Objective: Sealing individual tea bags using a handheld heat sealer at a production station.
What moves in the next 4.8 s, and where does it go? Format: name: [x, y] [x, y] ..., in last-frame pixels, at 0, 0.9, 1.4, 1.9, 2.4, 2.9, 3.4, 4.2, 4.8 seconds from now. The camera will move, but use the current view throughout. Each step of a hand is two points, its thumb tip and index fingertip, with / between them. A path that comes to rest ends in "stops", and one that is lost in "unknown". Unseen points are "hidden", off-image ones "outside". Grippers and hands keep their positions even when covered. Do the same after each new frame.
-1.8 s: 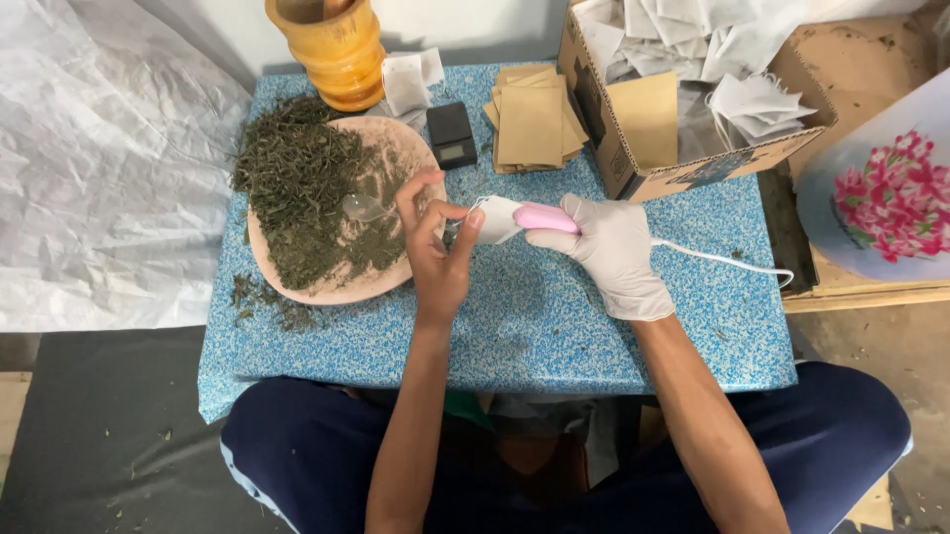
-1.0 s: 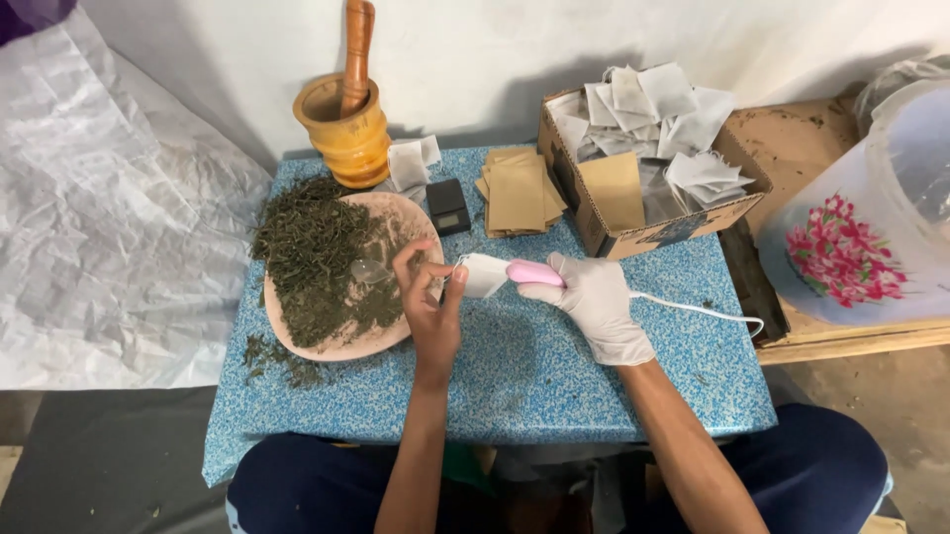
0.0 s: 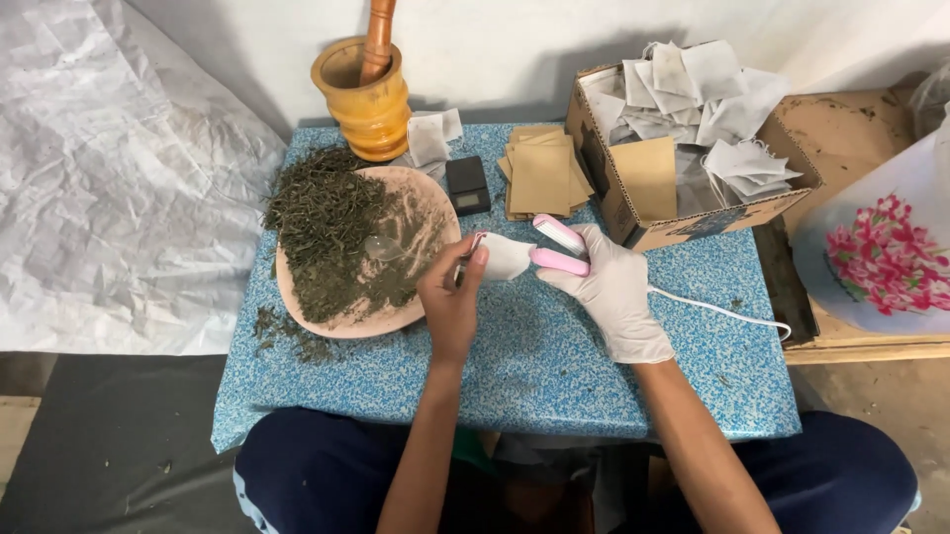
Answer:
white tea bag: [503, 257] [498, 250] [503, 252] [508, 259] [531, 271] [531, 270] [526, 271] [525, 272] [522, 279]
left hand: [484, 250]/[483, 239] [478, 247]/[478, 249] [483, 250]/[484, 255] [490, 255]/[491, 262] [515, 266]/[514, 267] stops
right hand: [533, 273]/[567, 237] [537, 265]/[578, 224] [543, 267]/[578, 226] [541, 277]/[570, 240] [540, 288]/[564, 258] [532, 292]/[561, 270] [534, 288]/[562, 272] [535, 287]/[564, 272] [530, 286]/[572, 278]

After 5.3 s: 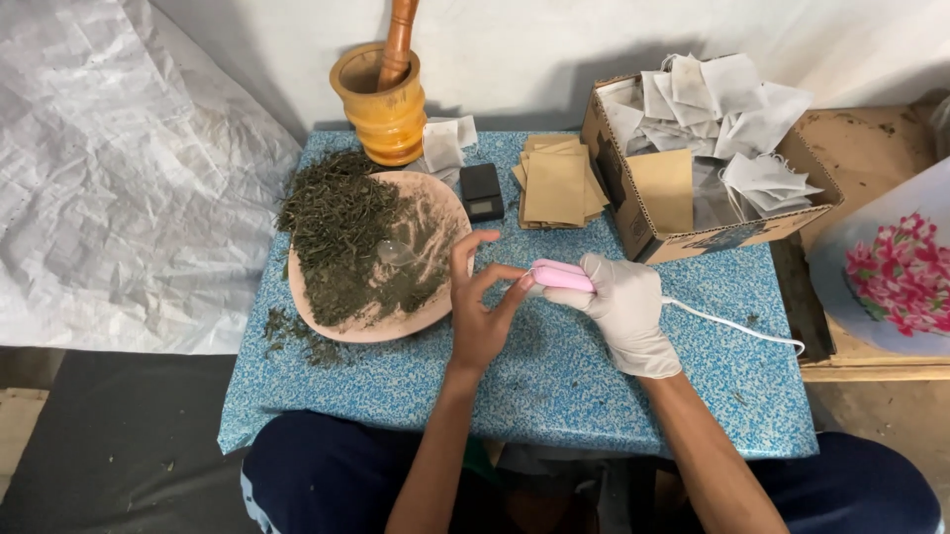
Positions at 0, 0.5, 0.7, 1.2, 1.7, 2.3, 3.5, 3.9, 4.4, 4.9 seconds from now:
white tea bag: [536, 286] [535, 287] [533, 287] [531, 286] [530, 284] [526, 283] [517, 277] [513, 274] [467, 251] [530, 280]
left hand: [529, 272]/[528, 278] [528, 271]/[527, 278] [529, 272]/[525, 278] [525, 272]/[522, 279] [523, 270]/[518, 276] [520, 269]/[516, 275] [502, 263]/[499, 271] [496, 262]/[493, 269] [449, 255]/[452, 266] [524, 279]/[517, 273]
right hand: [544, 293]/[588, 286] [542, 292]/[585, 285] [542, 292]/[583, 284] [543, 290]/[584, 284] [543, 290]/[586, 285] [545, 290]/[585, 283] [548, 285]/[592, 286] [549, 285]/[591, 286] [558, 283]/[596, 275] [546, 301]/[577, 269]

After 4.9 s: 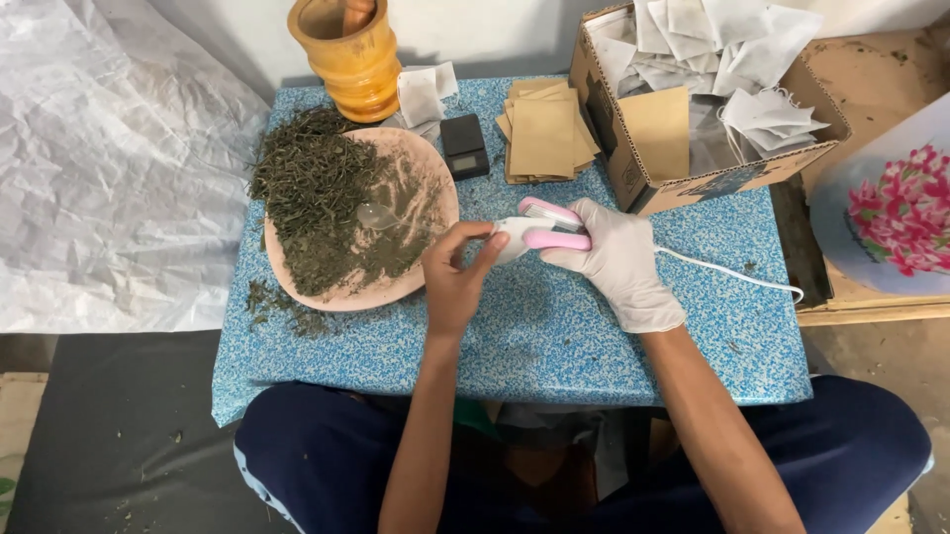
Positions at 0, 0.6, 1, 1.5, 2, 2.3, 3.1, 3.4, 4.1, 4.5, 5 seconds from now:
pink handheld heat sealer: [577, 233] [571, 234] [570, 235] [570, 236] stops
white tea bag: [517, 237] [525, 241] [523, 240] [521, 243] [519, 242] [517, 241] [502, 257] [497, 258] [501, 258] [502, 260] [525, 255]
left hand: [510, 236]/[502, 231] [513, 236]/[509, 233] [511, 234]/[509, 228] [513, 235]/[509, 230] [512, 236]/[508, 229] [503, 227]/[508, 221] [531, 250]/[522, 231] [529, 249]/[519, 231] [537, 253]/[524, 236] [539, 255]/[524, 238] [522, 246]/[521, 243]
right hand: [535, 258]/[567, 224] [530, 259]/[560, 232] [530, 260]/[561, 234] [530, 258]/[561, 236] [533, 255]/[563, 234] [532, 253]/[562, 229] [525, 259]/[552, 246] [540, 236]/[559, 252] [560, 231]/[561, 240] [549, 235]/[567, 248] [554, 232]/[570, 245]

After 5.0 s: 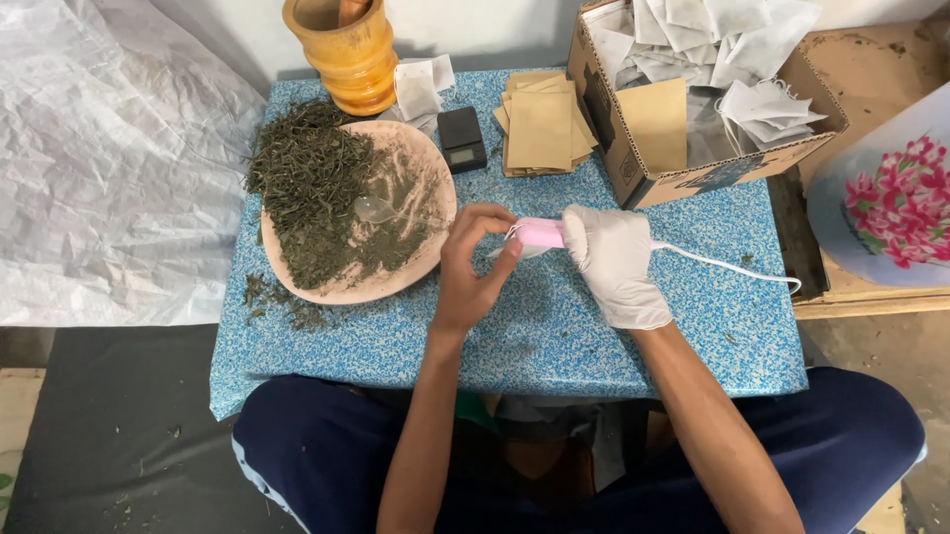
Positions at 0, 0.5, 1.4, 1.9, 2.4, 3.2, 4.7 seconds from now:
left hand: [520, 239]/[519, 236] [516, 232]/[510, 243] [515, 235]/[508, 245] [507, 232]/[500, 242] [513, 233]/[515, 228] [493, 221]/[485, 238] [484, 220]/[485, 228]
right hand: [551, 225]/[568, 239] [557, 224]/[576, 238] [561, 222]/[582, 245] [563, 217]/[583, 239] [558, 230]/[566, 237] [555, 229]/[569, 240] [552, 216]/[573, 217]

